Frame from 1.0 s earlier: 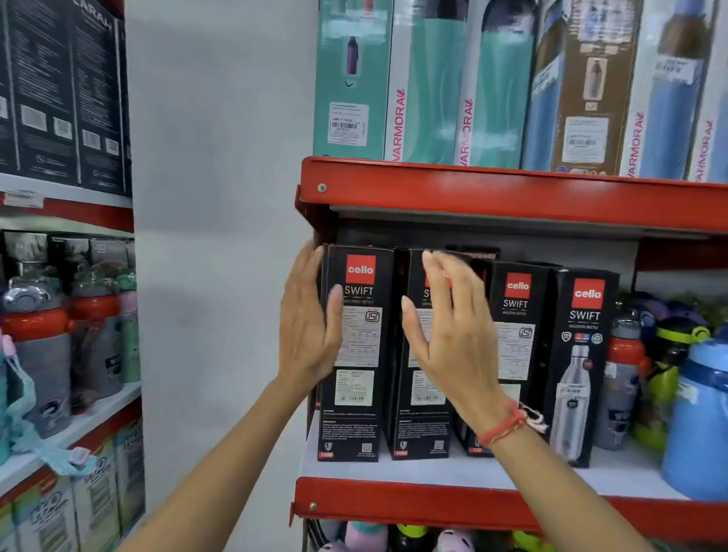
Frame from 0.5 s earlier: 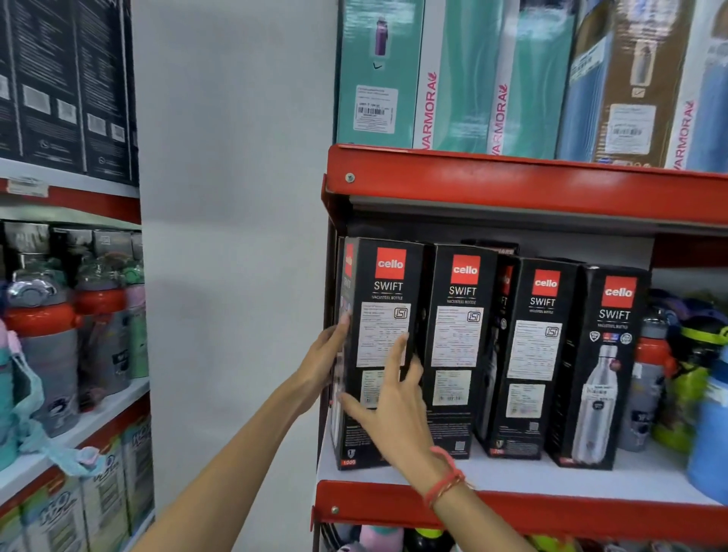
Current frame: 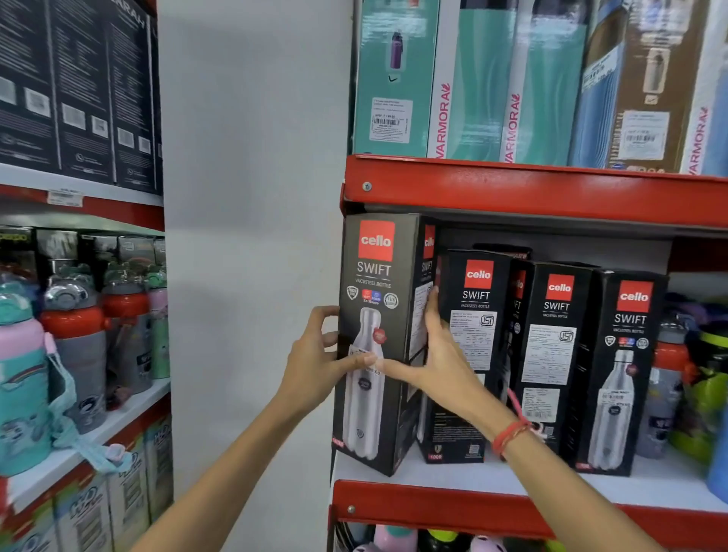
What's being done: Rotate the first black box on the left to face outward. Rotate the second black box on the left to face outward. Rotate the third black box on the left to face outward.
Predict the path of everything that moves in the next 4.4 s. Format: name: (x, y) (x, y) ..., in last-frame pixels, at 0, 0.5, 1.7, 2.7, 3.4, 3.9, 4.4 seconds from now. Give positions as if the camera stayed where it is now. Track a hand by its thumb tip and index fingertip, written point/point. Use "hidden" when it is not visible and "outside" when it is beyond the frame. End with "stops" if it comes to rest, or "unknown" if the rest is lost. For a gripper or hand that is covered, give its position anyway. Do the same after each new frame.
black Cello Swift bottle box: (466, 356) (466, 356) (518, 361) (475, 357) stops
black Cello Swift bottle box: (547, 360) (547, 360) (547, 360) (547, 360) (560, 359) (562, 375) (528, 351)
left hand: (372, 359)/(345, 314) (379, 367)/(352, 313) (513, 389)/(479, 311) (476, 370)/(429, 316) (537, 371)/(537, 322) (589, 393)/(555, 337) (549, 366)/(513, 316)
right hand: (368, 360)/(434, 281) (390, 372)/(424, 291) (538, 381)/(570, 291) (505, 338)/(517, 305) (549, 379)/(627, 317) (636, 414)/(656, 315) (558, 368)/(582, 300)

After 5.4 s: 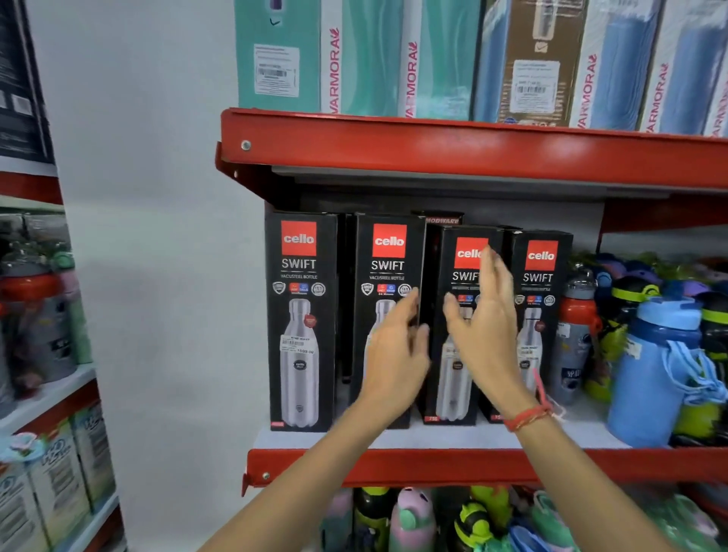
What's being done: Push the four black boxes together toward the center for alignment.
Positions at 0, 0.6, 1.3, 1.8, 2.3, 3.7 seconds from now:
left hand: (420, 325)/(415, 287) (260, 358)/(262, 328) (290, 374)/(292, 340) (383, 377)/(354, 354) (399, 394)/(376, 361) (577, 387)/(518, 366)
right hand: (450, 294)/(483, 247) (300, 364)/(334, 331) (368, 364)/(383, 334) (401, 383)/(422, 347) (436, 396)/(439, 360) (561, 366)/(562, 348)

